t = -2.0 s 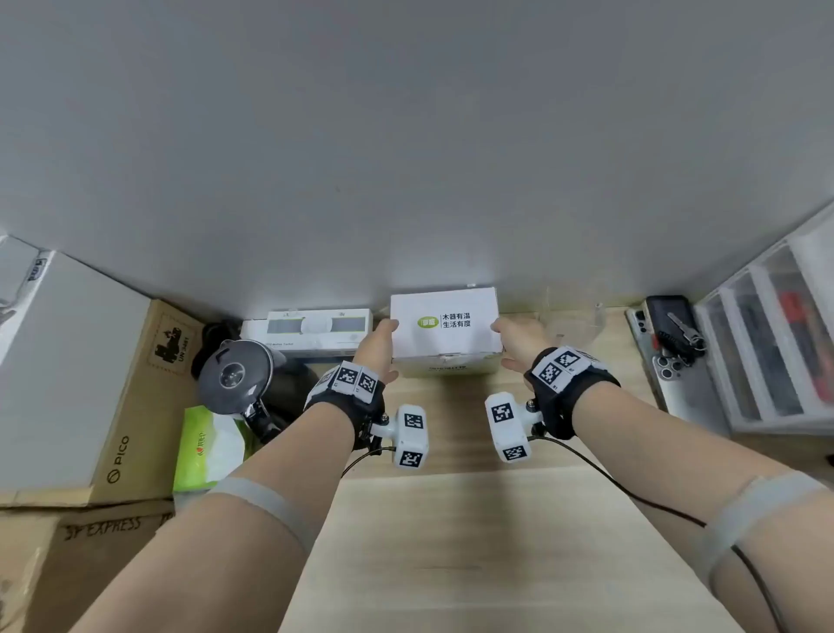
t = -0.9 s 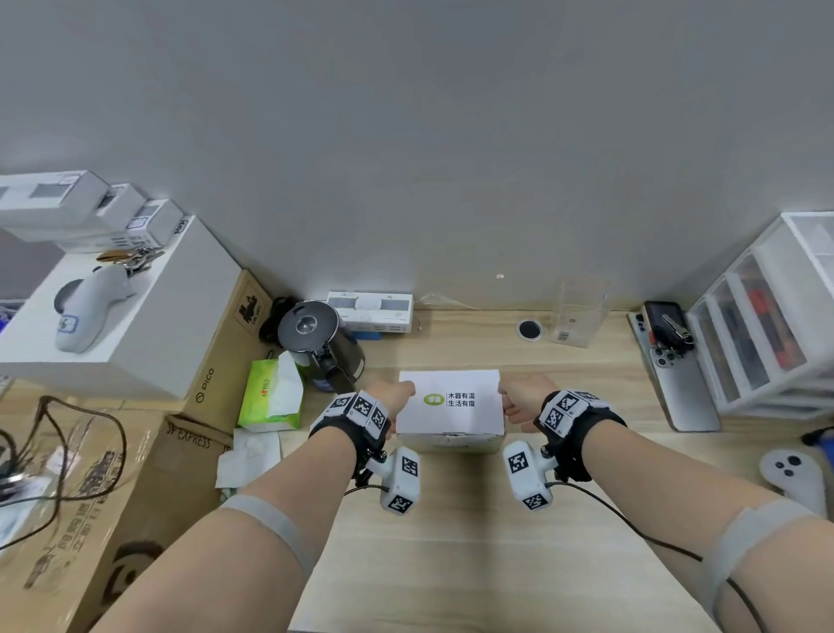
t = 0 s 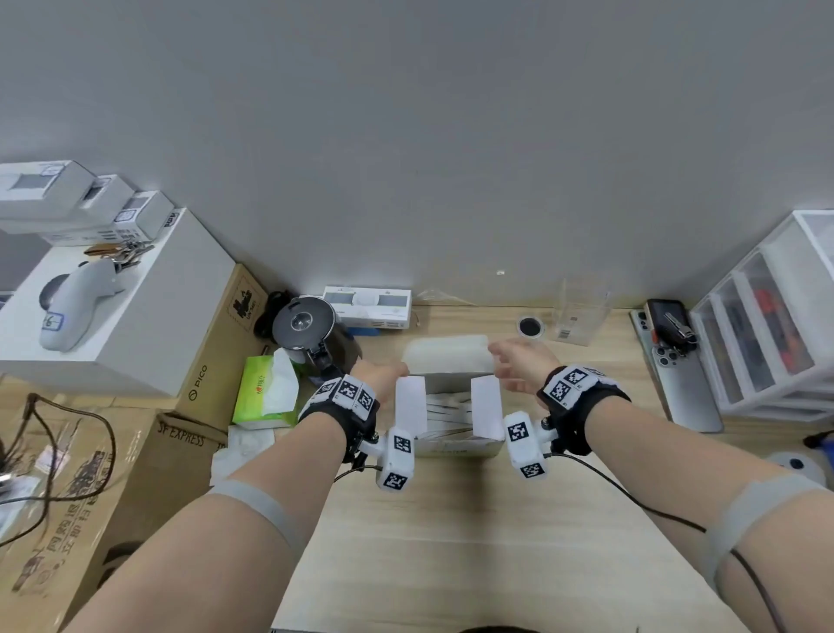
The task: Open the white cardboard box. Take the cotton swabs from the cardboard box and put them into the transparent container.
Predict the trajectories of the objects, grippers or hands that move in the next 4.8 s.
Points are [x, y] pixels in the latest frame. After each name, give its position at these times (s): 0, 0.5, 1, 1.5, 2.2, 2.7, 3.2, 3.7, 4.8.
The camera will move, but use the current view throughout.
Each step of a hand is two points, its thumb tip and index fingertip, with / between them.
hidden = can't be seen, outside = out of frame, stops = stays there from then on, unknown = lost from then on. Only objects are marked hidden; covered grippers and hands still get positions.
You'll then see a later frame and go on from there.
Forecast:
white cardboard box: [450, 407] [446, 403] [443, 406] [446, 405] [442, 387] stops
transparent plastic container: [580, 315] [580, 315] [580, 315] [580, 315] [581, 307] [568, 353] [558, 462] [506, 478] [414, 502]
left hand: [411, 367]/[390, 381] [435, 408]/[379, 396] [398, 386]/[369, 381] [395, 396]/[388, 411] [442, 387]/[440, 390] [448, 411]/[440, 413] [496, 443]/[485, 411] [508, 489]/[486, 420] [409, 503]/[399, 448]
right hand: [490, 347]/[493, 348] [460, 415]/[502, 378] [481, 387]/[506, 366] [500, 385]/[505, 405] [565, 314]/[575, 294] [591, 353]/[581, 358] [572, 462]/[568, 469] [514, 470]/[512, 464] [461, 432]/[441, 401]

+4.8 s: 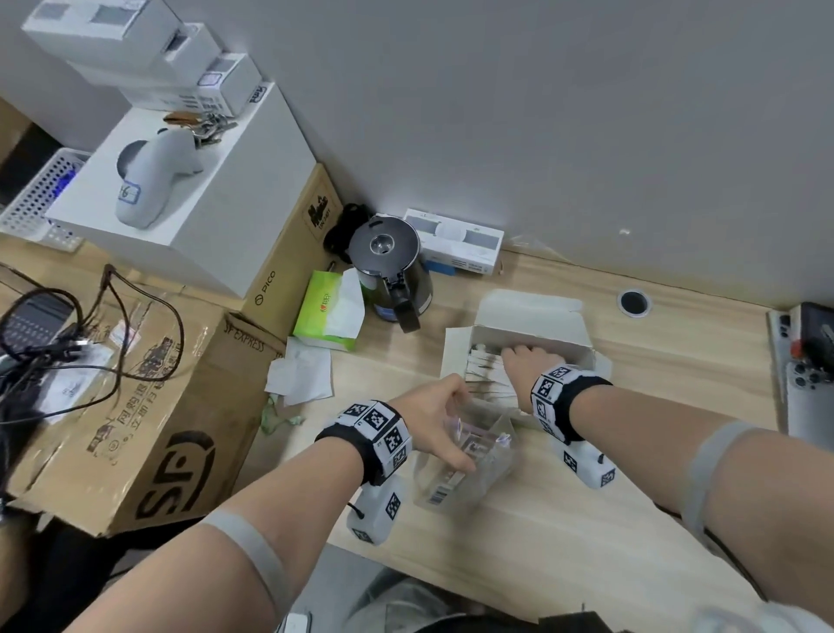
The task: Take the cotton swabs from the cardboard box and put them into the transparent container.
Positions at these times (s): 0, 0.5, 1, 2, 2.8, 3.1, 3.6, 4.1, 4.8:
transparent plastic container: [465, 459] [469, 462] [476, 469] [504, 474] [505, 476] [502, 476] [500, 473] [507, 473] [499, 458]
bunch of wrapped cotton swabs: [490, 375] [490, 379] [499, 382] [534, 398] [520, 412] [519, 430] [522, 417] [512, 422] [514, 407]
left hand: [470, 468]/[466, 407] [476, 465]/[466, 405] [486, 468]/[468, 409] [511, 461]/[507, 395] [506, 461]/[505, 399] [507, 461]/[500, 401] [505, 464]/[506, 401] [516, 467]/[509, 400] [497, 461]/[499, 386]
right hand: [532, 402]/[515, 363] [533, 394]/[525, 386] [545, 399]/[544, 388] [581, 384]/[577, 379] [563, 409]/[561, 396] [554, 413]/[543, 406] [553, 413]/[560, 390] [536, 442]/[529, 407] [560, 370]/[550, 349]

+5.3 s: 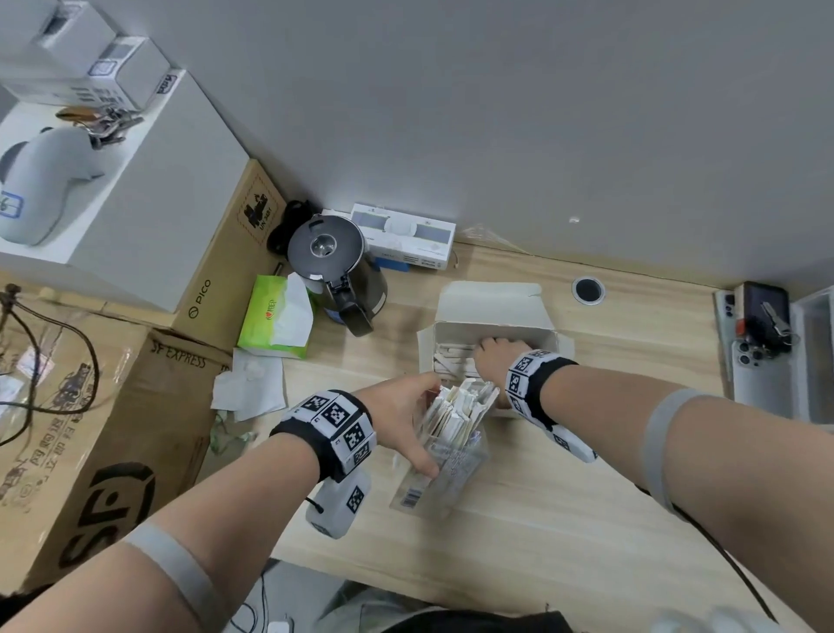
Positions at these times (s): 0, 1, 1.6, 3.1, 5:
right hand: [504, 396]/[487, 355] [490, 358]/[484, 351] [496, 360]/[487, 359] [500, 363]/[494, 366] [491, 389]/[500, 388]

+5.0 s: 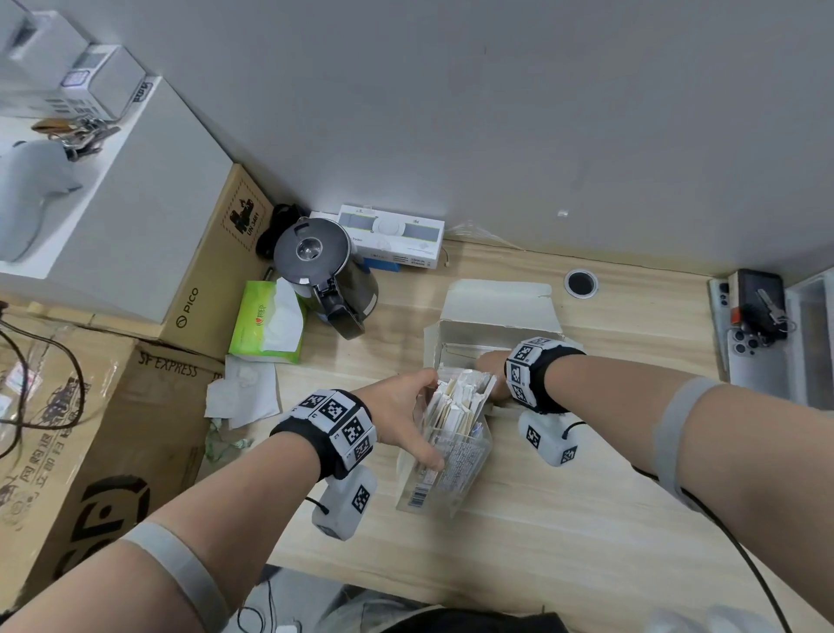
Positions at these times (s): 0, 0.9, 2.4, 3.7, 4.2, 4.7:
transparent plastic container: [446, 467] [445, 472] [442, 501] [442, 487] [433, 477] [439, 472]
bunch of wrapped cotton swabs: hidden [475, 401] [452, 463] [461, 442] [453, 438] [459, 431]
left hand: [445, 465]/[445, 393] [449, 478]/[452, 401] [437, 498]/[449, 420] [433, 485]/[452, 401] [427, 477]/[455, 399] [434, 468]/[460, 394]
right hand: [485, 387]/[493, 386] [518, 384]/[524, 384] [478, 491]/[441, 439] unknown

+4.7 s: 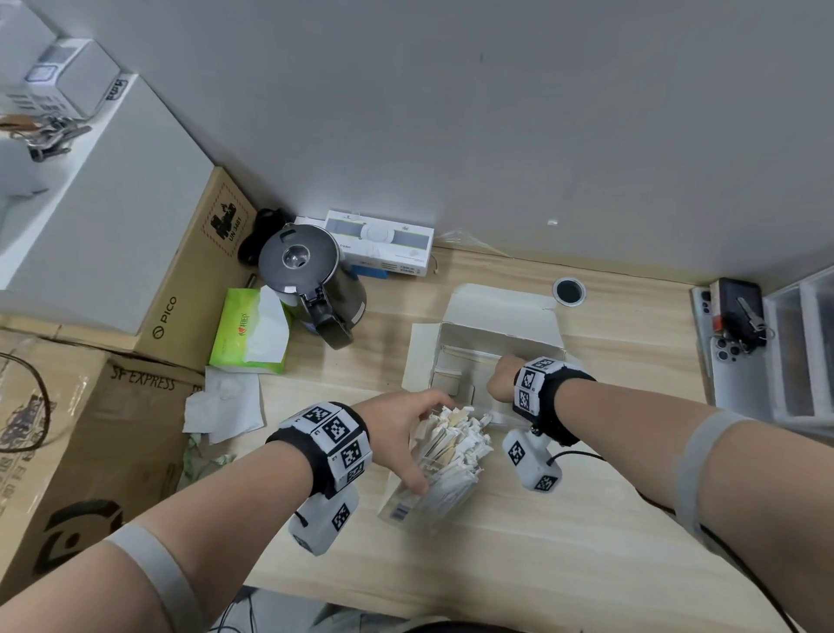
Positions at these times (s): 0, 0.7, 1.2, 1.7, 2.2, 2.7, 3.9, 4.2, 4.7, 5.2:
transparent plastic container: [433, 487] [434, 494] [432, 500] [432, 501] [430, 505] [428, 504] [430, 499] [432, 499] [438, 497] [440, 496]
left hand: [427, 484]/[453, 405] [429, 492]/[451, 410] [427, 500]/[449, 418] [427, 499]/[448, 416] [427, 501]/[446, 418] [426, 502]/[446, 416] [428, 500]/[448, 416] [429, 498]/[449, 420] stops
right hand: [489, 387]/[495, 381] [491, 382]/[497, 378] [488, 393]/[480, 378] [487, 401]/[488, 390] [486, 402]/[485, 386] [473, 418]/[477, 395] [475, 393]/[482, 398] [474, 418]/[477, 419] [477, 423]/[484, 423] [465, 420]/[471, 422]

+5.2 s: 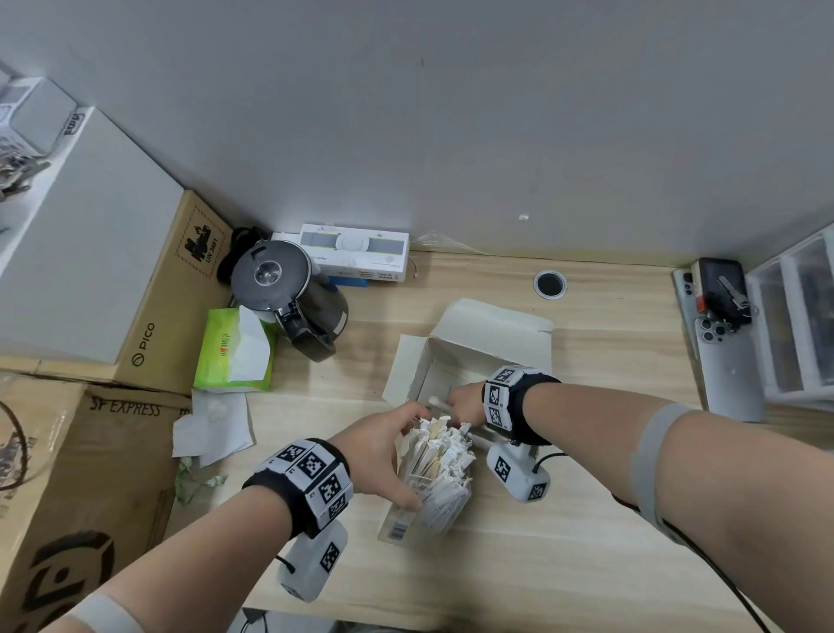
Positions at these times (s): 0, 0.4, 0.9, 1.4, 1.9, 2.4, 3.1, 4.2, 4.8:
transparent plastic container: [426, 502] [425, 505] [423, 503] [425, 504] [424, 504] [423, 505] [429, 500] [451, 473] [453, 475]
bunch of wrapped cotton swabs: [438, 456] [436, 458] [436, 457] [437, 457] [437, 458] [438, 459] [441, 449] [445, 433] [453, 425]
small bunch of wrapped cotton swabs: [439, 405] [441, 376] [438, 388] [431, 393] [430, 395] [431, 393] [451, 348] [432, 432] hidden
left hand: [421, 503]/[435, 424] [420, 505]/[434, 425] [420, 506]/[431, 423] [420, 504]/[431, 424] [421, 508]/[432, 428] [420, 507]/[432, 426] [428, 501]/[437, 408] [449, 462]/[433, 387] [449, 481]/[442, 406]
right hand: [452, 423]/[457, 424] [477, 406]/[476, 408] [480, 414]/[480, 416] [465, 414]/[454, 395] [458, 415]/[456, 393] [448, 407]/[455, 382] [459, 359]/[463, 374] [400, 385]/[415, 392] [466, 486]/[451, 389]

